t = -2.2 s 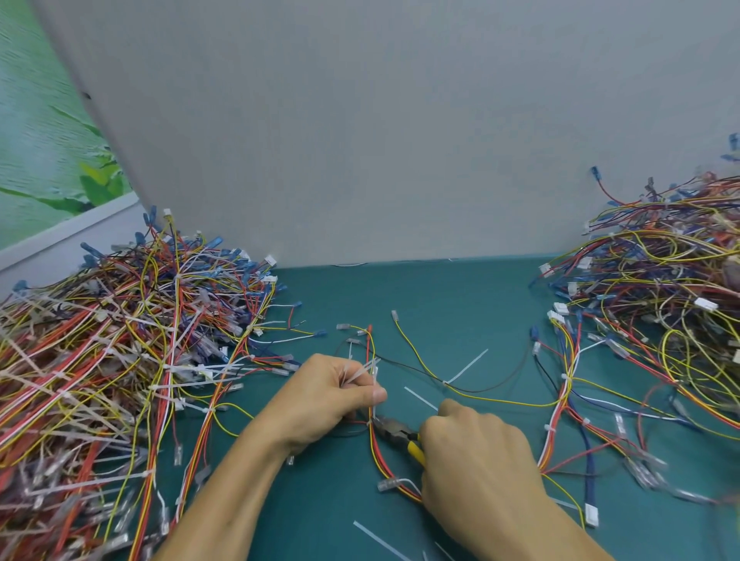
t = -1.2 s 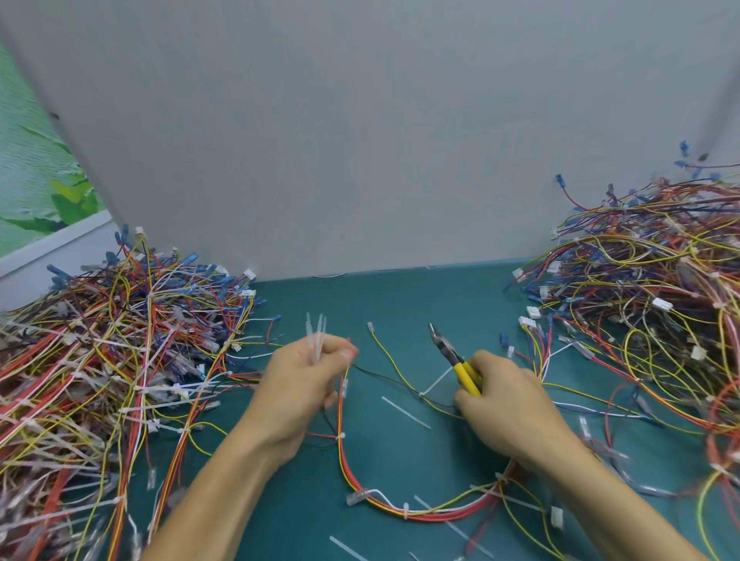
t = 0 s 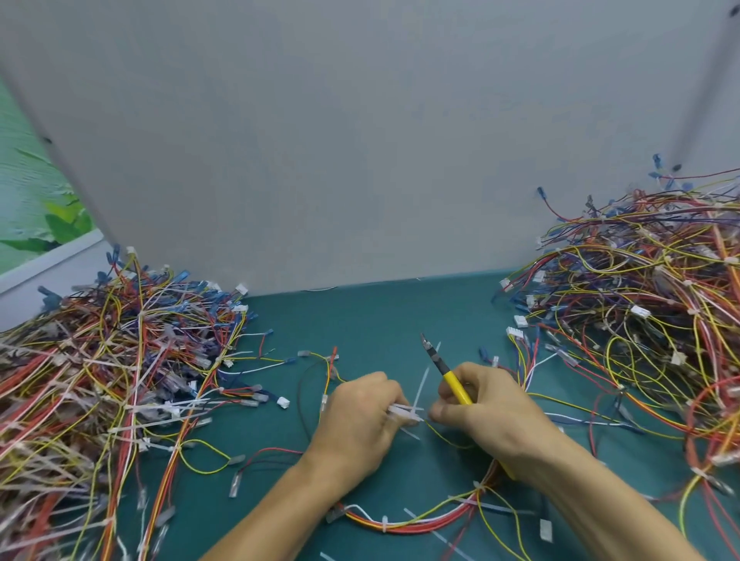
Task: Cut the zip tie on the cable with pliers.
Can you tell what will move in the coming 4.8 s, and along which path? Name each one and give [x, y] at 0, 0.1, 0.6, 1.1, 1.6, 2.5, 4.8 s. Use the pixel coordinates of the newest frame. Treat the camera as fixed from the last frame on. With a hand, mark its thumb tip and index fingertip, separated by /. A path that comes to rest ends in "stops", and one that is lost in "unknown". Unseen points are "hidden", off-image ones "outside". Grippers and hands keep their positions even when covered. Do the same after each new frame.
yellow-handled cutting pliers: [451, 379] [446, 381] [428, 397] [426, 401] [465, 419] [450, 436] [499, 382]
multicolored cable bundle: [416, 525] [414, 524] [407, 521] [406, 522] [408, 521] [407, 521] [427, 508]
bunch of white zip tie tails: [404, 412] [399, 410] [388, 414] [374, 402] [374, 400] [374, 399] outside
left hand: [414, 410]/[401, 413] [413, 412]/[396, 413] [407, 418]/[397, 426] [402, 413]/[396, 421] [401, 410]/[394, 417] [401, 409]/[396, 417] [380, 464]/[355, 471]
right hand: [427, 411]/[441, 403] [427, 416]/[436, 405] [422, 421]/[433, 412] [413, 428]/[423, 415] [481, 424]/[470, 412] [478, 438]/[484, 440] [510, 389]/[521, 384]

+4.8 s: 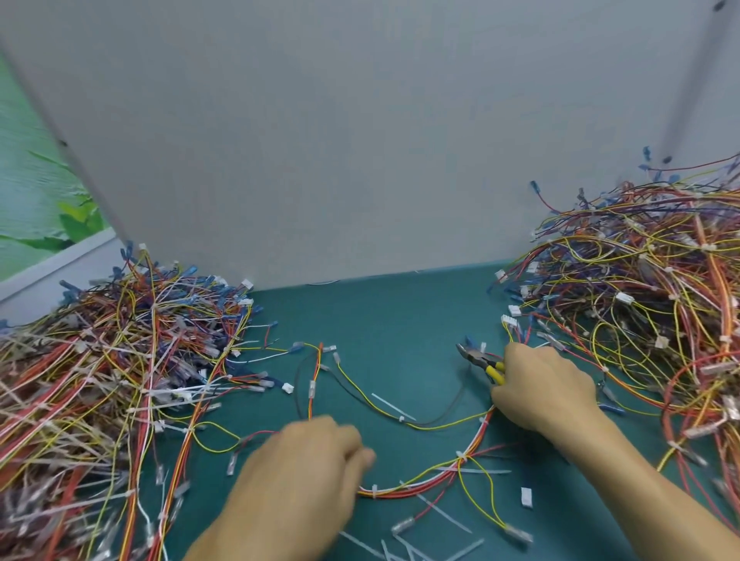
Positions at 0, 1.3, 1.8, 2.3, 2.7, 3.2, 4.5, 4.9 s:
yellow-handled cutting pliers: [490, 367] [550, 316] [556, 291] [511, 310] [521, 301] [511, 291] [558, 268] [587, 246]
multicolored cable bundle: [422, 484] [404, 319] [416, 365] [415, 410] [436, 408] [448, 418] [458, 363] [464, 342]
left hand: [376, 438]/[353, 446] [281, 298]/[266, 282] [323, 304]/[315, 282] [366, 316]/[369, 306] [455, 378]/[440, 310] [460, 369]/[459, 363] [388, 347]/[396, 312] [408, 373]/[413, 331]
right hand: [501, 373]/[511, 368] [514, 298]/[531, 295] [513, 285]/[522, 276] [471, 313]/[479, 306] [475, 302]/[489, 294] [470, 294]/[473, 273] [520, 271]/[520, 267] [541, 244]/[543, 240]

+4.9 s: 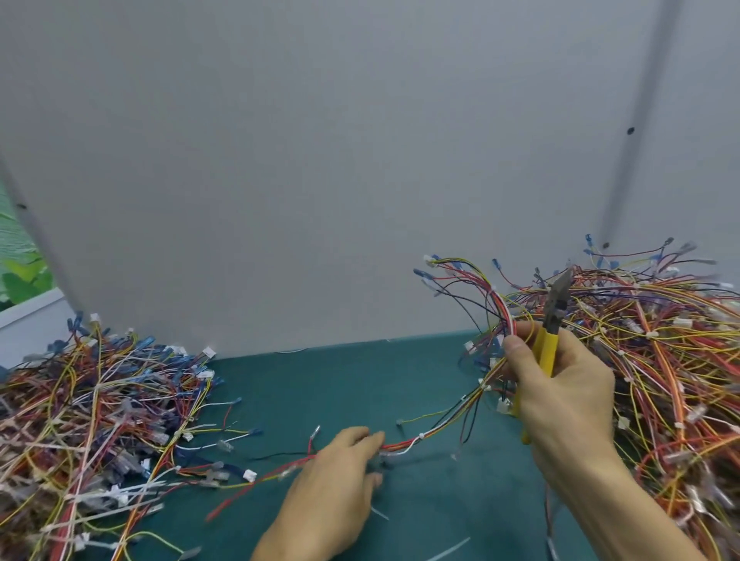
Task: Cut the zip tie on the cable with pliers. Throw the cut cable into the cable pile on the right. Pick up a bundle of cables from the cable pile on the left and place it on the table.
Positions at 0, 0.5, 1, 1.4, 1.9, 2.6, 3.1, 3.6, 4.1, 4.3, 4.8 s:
yellow-handled cutting pliers: [548, 335] [704, 96] [541, 267] [557, 301] [485, 305] [407, 484] [407, 484] [409, 482] [407, 483] [407, 483] [457, 416]
multicolored cable bundle: [437, 428] [568, 348] [627, 362] [650, 360] hidden hidden hidden hidden hidden hidden hidden
multicolored cable bundle: hidden hidden hidden hidden hidden hidden hidden [67, 503] [80, 434] [90, 423] [331, 401]
single white zip tie tail: [379, 512] [379, 512] [379, 512] [379, 512] [367, 536] hidden hidden hidden hidden hidden hidden
left hand: [380, 462]/[385, 412] [399, 446]/[394, 406] [381, 472]/[377, 431] [381, 479]/[378, 434] [390, 505]/[387, 496] [333, 470]/[327, 468] [158, 413]/[139, 410] [123, 424]/[84, 429] [79, 381]/[47, 365] [84, 377]/[65, 361] [316, 378]/[332, 370]
right hand: [506, 330]/[508, 328] [646, 100]/[642, 108] [580, 287]/[568, 272] [571, 302]/[574, 302] [481, 320]/[495, 300] [390, 481]/[408, 479] [386, 482]/[402, 476] [383, 485]/[400, 474] [384, 483]/[399, 470] [383, 484]/[401, 473] [427, 429]/[431, 438]

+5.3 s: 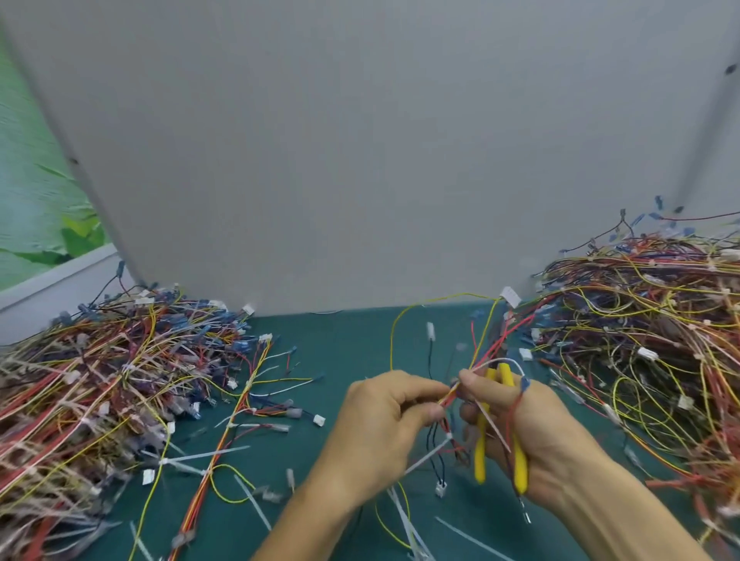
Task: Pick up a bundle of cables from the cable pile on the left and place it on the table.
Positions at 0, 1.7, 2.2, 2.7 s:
yellow-handled cutting pliers: [499, 387] [618, 375] [589, 370] [558, 365]
multicolored cable bundle: [445, 405] [468, 391] [455, 370] [431, 483]
left hand: [440, 407]/[459, 381] [415, 456]/[424, 467] [341, 396]/[366, 383] [331, 376]/[335, 364]
right hand: [455, 380]/[462, 379] [597, 325]/[612, 338] unknown

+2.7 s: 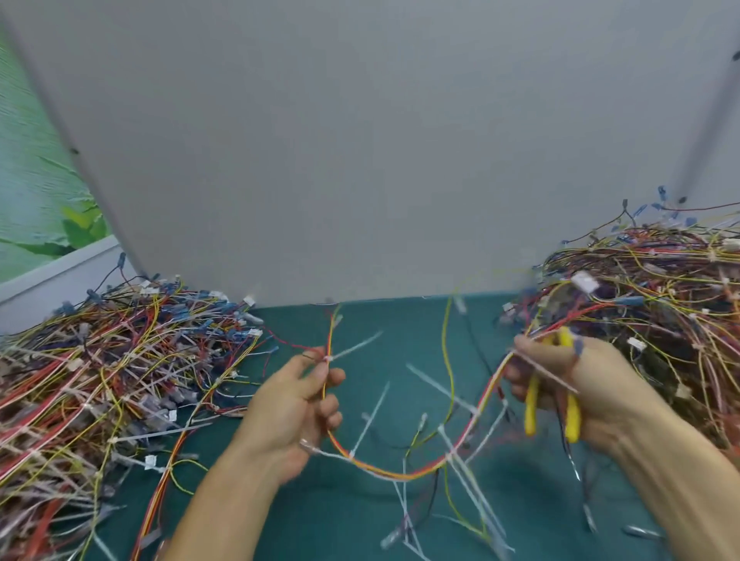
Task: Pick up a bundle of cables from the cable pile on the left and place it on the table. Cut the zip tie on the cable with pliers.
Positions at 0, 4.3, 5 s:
yellow-handled cutting pliers: [555, 353] [493, 443] [464, 388]
multicolored cable bundle: [428, 468] [420, 557] [432, 551]
left hand: [330, 364]/[334, 353] [313, 379]/[321, 378] [312, 379]/[321, 378]
right hand: [503, 345]/[513, 354] [503, 443]/[500, 435] [467, 394]/[455, 385]

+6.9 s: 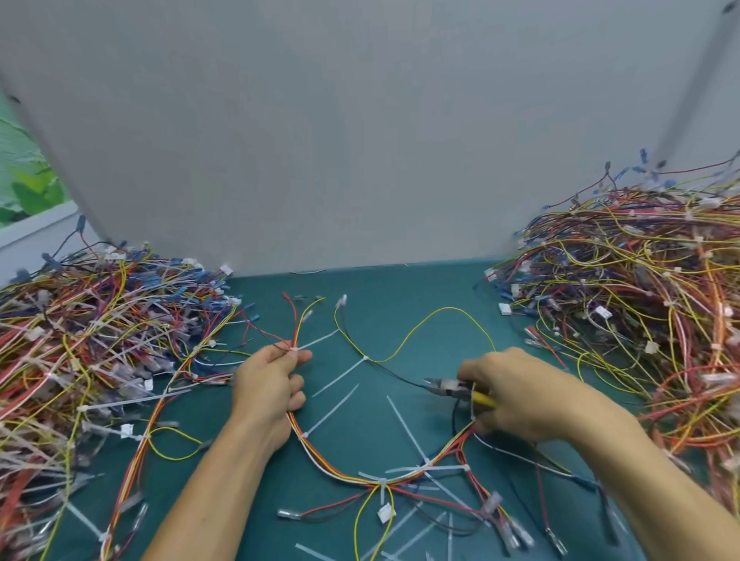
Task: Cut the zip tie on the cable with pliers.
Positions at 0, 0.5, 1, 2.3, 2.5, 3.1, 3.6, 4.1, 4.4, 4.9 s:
yellow-handled cutting pliers: [474, 393] [482, 357] [485, 368] [476, 397] [480, 383] [467, 382] [539, 358] [530, 400] stops
multicolored cable bundle: [410, 474] [393, 405] [392, 436] [393, 463] [395, 462] [412, 457] [441, 442] [450, 437] stops
left hand: [294, 354]/[296, 350] [256, 341]/[253, 332] [271, 343]/[275, 331] [316, 366]/[316, 360] [321, 354]/[323, 350] [451, 384]/[450, 363] [470, 406]/[463, 371] [464, 412]/[482, 401] [474, 398]/[475, 404] [470, 395]/[473, 406]
right hand: [470, 425]/[472, 398] [469, 365]/[480, 353] [468, 397]/[473, 381] [466, 425]/[478, 408] [469, 406]/[480, 392] [462, 402]/[444, 375] [556, 376]/[560, 374] [546, 408]/[515, 395] [551, 410]/[515, 395] [551, 412]/[506, 394]

